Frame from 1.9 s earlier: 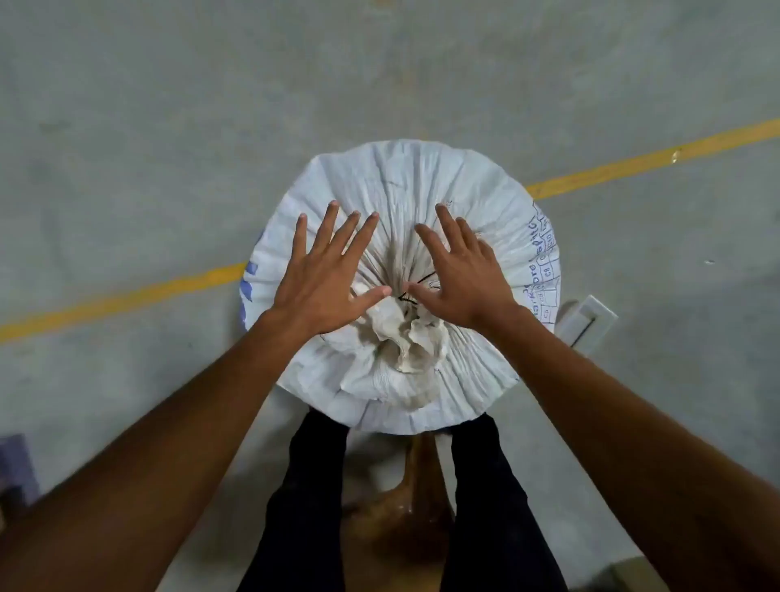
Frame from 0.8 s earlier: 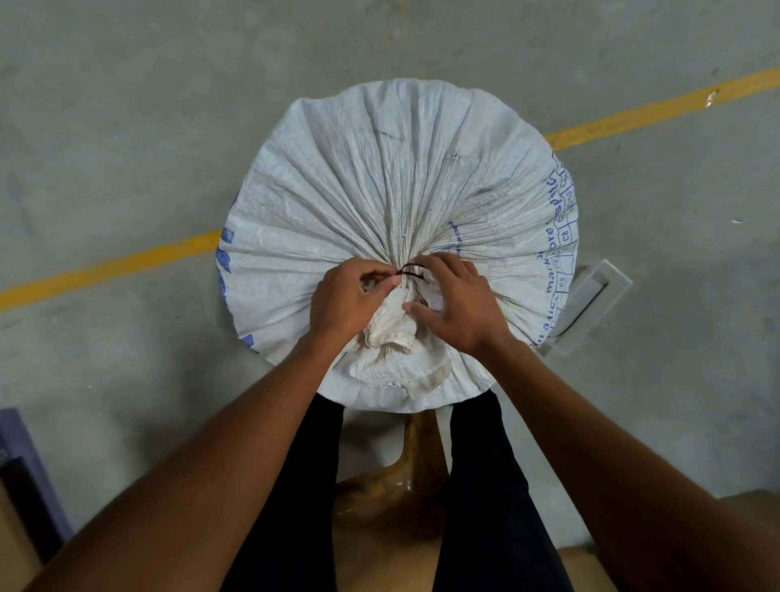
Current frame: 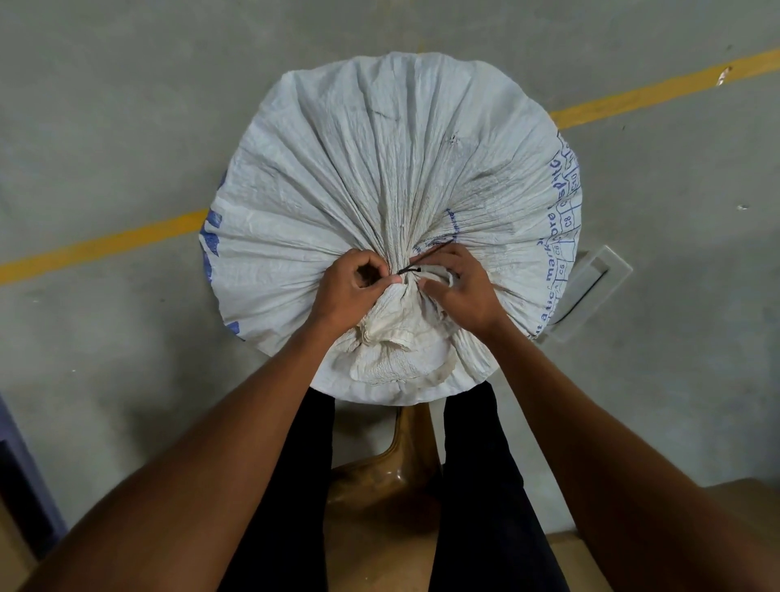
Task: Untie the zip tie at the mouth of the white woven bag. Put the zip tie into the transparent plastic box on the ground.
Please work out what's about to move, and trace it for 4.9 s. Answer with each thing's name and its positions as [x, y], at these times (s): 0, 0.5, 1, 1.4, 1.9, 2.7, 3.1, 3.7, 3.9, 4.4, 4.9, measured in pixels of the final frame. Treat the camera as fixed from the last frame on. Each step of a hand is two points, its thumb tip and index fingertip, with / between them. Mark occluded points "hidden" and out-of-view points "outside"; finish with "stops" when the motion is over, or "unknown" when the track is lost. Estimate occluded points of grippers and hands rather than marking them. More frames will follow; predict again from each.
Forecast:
black zip tie: [408, 269] [413, 276] [419, 261] [426, 254] [425, 251] [471, 229] [519, 211] [616, 204] [667, 227] [705, 288] [612, 289]
left hand: [398, 281]/[386, 277] [402, 284]/[390, 281] [408, 264]/[382, 281] [412, 253]/[378, 282] [403, 255]/[376, 282] [448, 240]/[431, 224] [468, 225]/[455, 218] [556, 210]/[540, 210] [602, 237]/[584, 236] [666, 288]/[651, 286] [592, 287]/[587, 284]
right hand: [421, 284]/[414, 264] [422, 282]/[428, 268] [432, 263]/[433, 265] [437, 261]/[435, 261] [449, 252]/[444, 255] [495, 218]/[494, 216] [543, 214]/[542, 213] [596, 234]/[593, 218] [646, 238]/[635, 237] [672, 298]/[667, 300] [592, 301]/[592, 301]

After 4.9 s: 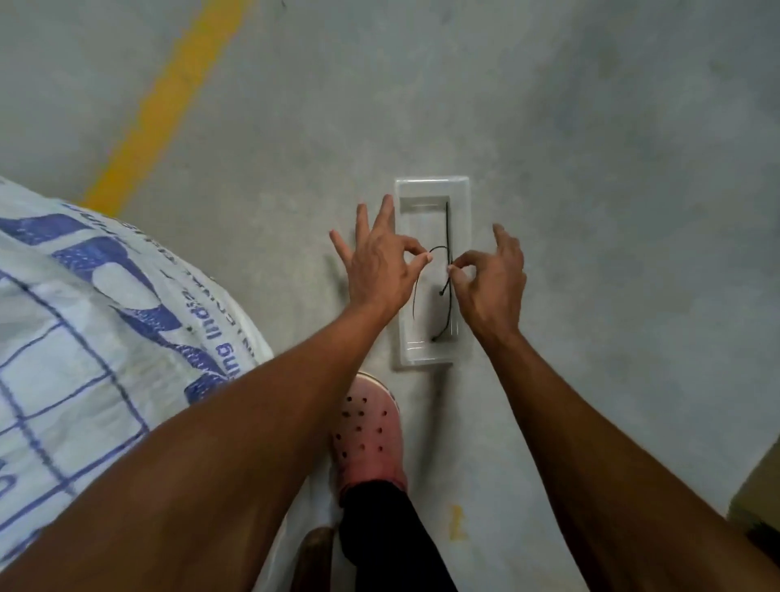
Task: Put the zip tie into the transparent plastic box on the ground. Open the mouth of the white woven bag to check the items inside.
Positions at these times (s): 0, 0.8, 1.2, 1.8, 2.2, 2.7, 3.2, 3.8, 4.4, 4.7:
black zip tie: [439, 248] [429, 281] [429, 281] hidden hidden hidden hidden hidden hidden hidden
white woven bag: [97, 354] [97, 354] [97, 354] [97, 354] [97, 354] [97, 354] [136, 402] [136, 402] [150, 391] [137, 400]
left hand: [429, 253]/[423, 254] [409, 256]/[391, 201] [400, 268]/[391, 132] unknown
right hand: [453, 269]/[455, 268] [449, 284]/[457, 261] [427, 288]/[466, 181] unknown

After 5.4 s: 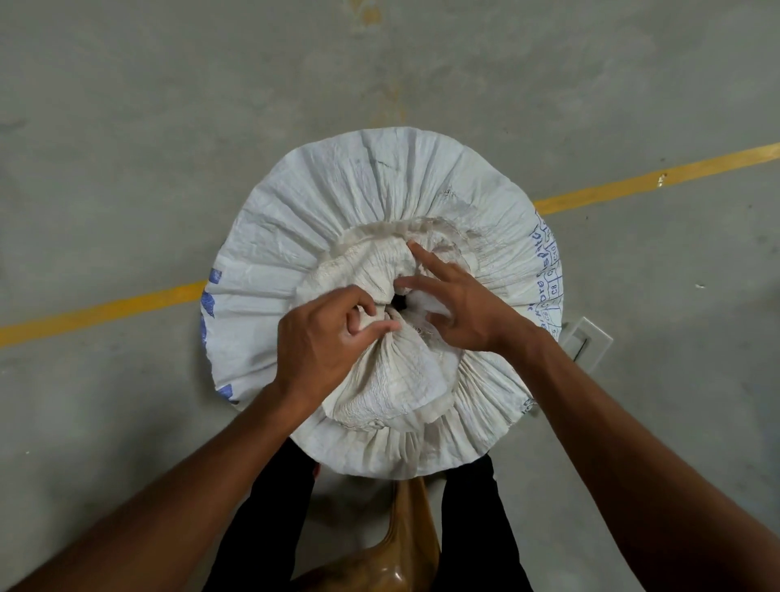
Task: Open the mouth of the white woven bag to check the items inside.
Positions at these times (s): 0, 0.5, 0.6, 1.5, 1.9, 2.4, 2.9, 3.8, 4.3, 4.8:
left hand: [400, 325]/[370, 317] [400, 348]/[388, 295] [401, 352]/[394, 298] [405, 373]/[391, 317] [396, 379]/[390, 364] [395, 394]/[398, 370] [392, 426]/[347, 399] [387, 363]/[368, 355] [365, 291]/[324, 249] [348, 249]/[321, 210]
right hand: [437, 317]/[399, 281] [442, 316]/[403, 269] [444, 317]/[403, 270] [435, 337]/[424, 302] [437, 345]/[406, 322] [434, 394]/[429, 361] [424, 424]/[411, 374] [405, 368]/[394, 316] [429, 295]/[422, 235] [436, 245]/[435, 181]

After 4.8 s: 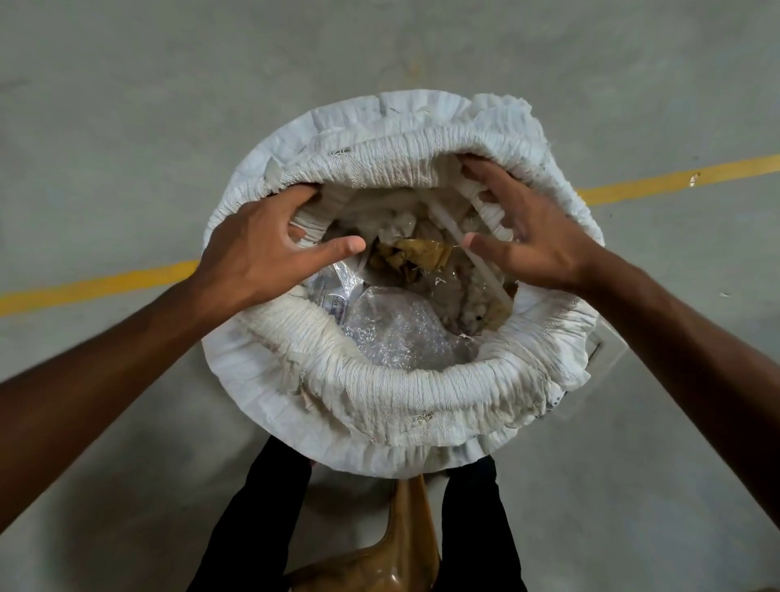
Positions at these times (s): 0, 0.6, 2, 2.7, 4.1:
white woven bag: [400, 283] [400, 275] [398, 288] [411, 297] [397, 292]
left hand: [368, 234]/[338, 189] [347, 251]/[318, 171] [353, 428]/[343, 423] [398, 414]/[400, 360] [365, 325]/[365, 192]
right hand: [465, 235]/[468, 163] [464, 215]/[472, 128] [503, 461]/[466, 415] [482, 418]/[458, 353] [451, 297]/[461, 165]

